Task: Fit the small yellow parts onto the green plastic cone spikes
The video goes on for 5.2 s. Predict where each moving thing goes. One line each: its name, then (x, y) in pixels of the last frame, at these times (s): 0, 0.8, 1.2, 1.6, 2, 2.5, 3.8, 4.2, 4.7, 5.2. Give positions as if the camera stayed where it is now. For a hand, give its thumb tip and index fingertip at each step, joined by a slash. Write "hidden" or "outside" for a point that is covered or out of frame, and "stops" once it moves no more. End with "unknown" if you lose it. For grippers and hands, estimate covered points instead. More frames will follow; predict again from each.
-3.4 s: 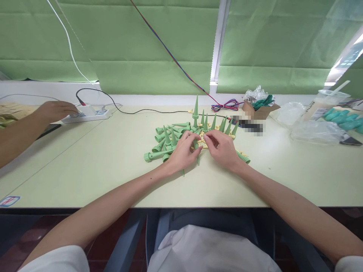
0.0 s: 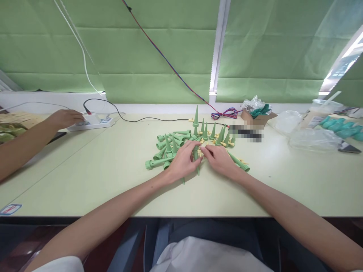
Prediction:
right hand: (201, 148)/(209, 158) (202, 149)/(205, 154) (203, 146)/(210, 158) (202, 145)/(212, 158) (202, 147)/(206, 155) (202, 150)/(201, 153) (202, 147)/(206, 156) (201, 150)/(201, 152) (202, 150)/(203, 155) (201, 151)/(201, 153)

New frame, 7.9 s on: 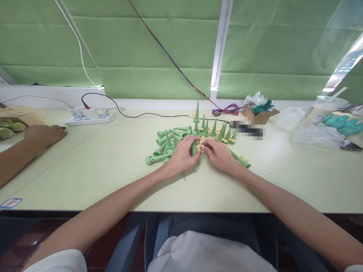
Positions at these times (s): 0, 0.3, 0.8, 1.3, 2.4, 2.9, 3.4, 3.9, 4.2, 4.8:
green plastic cone spike: (195, 151) (194, 150) (194, 151) (195, 152) (197, 148) (201, 143) (204, 147) (199, 148) (188, 124) (184, 124)
left hand: (200, 151)/(201, 142) (199, 151)/(200, 142) (199, 151)/(201, 142) (199, 152)/(202, 142) (198, 139)/(191, 137) (200, 140)/(195, 141) (201, 148)/(199, 156) (207, 168)/(196, 173) stops
right hand: (203, 146)/(203, 151) (202, 147)/(201, 148) (203, 147)/(202, 149) (203, 147)/(202, 150) (200, 151)/(199, 141) (202, 144)/(203, 141) (209, 138)/(208, 144) (200, 138)/(203, 145) (189, 119)/(189, 122) (184, 117)/(183, 120)

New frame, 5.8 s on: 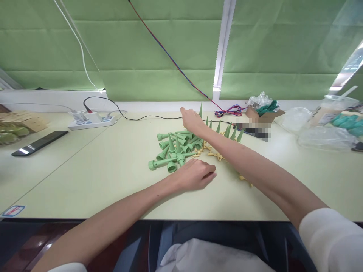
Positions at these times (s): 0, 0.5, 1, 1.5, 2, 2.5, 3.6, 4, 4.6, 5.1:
green plastic cone spike: hidden hidden hidden hidden (214, 155) (210, 155) (204, 154) stops
left hand: (214, 174)/(204, 179) (214, 174)/(204, 179) (214, 173)/(204, 179) (214, 172)/(205, 179) (210, 157)/(206, 154) (213, 157)/(210, 149) (210, 154)/(200, 159) (209, 151)/(201, 158) (208, 155)/(200, 158) (208, 149)/(202, 148)
right hand: (189, 118)/(183, 115) (182, 128)/(179, 130) (185, 128)/(180, 129) (195, 131)/(190, 129) (212, 141)/(214, 142) (211, 142)/(211, 147) (210, 153)/(211, 156) (211, 150)/(206, 151) (212, 145)/(211, 147) (211, 144)/(212, 147)

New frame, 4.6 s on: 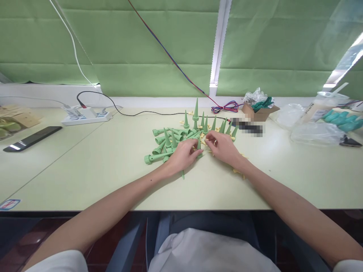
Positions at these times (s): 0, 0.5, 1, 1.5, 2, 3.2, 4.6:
left hand: (203, 150)/(195, 153) (202, 143)/(197, 143) (200, 142)/(199, 149) (200, 142)/(198, 149) (200, 142)/(199, 148) (198, 144)/(196, 149) (200, 142)/(198, 144)

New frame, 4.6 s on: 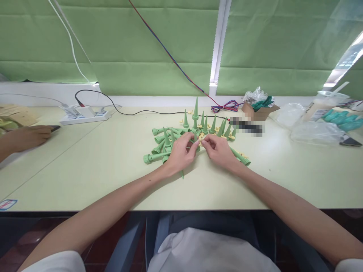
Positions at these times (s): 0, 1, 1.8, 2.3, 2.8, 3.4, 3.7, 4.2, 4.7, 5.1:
green plastic cone spike: (197, 144) (202, 144) (204, 144) (205, 151) (202, 143) (203, 143) (200, 141) (203, 139) (203, 143) (202, 143)
small yellow plastic valve: (201, 141) (205, 144) (205, 138) (206, 141) (207, 139) (207, 137) (205, 137) (207, 135) (204, 135) (204, 137)
left hand: (200, 142)/(198, 143) (202, 151)/(207, 146) (201, 137)/(197, 150) (205, 144)/(198, 150) (202, 146)/(200, 145) (198, 146)/(201, 143) (200, 146)/(196, 141) (202, 140)/(196, 144) (203, 137)/(199, 150) (205, 140)/(199, 150)
right hand: (202, 141)/(204, 148) (200, 141)/(207, 148) (206, 133)/(209, 141) (205, 134)/(209, 142) (205, 135)/(210, 144) (204, 135)/(209, 145) (204, 135)/(208, 144) (207, 132)/(211, 141) (206, 134)/(209, 142) (205, 135)/(209, 143)

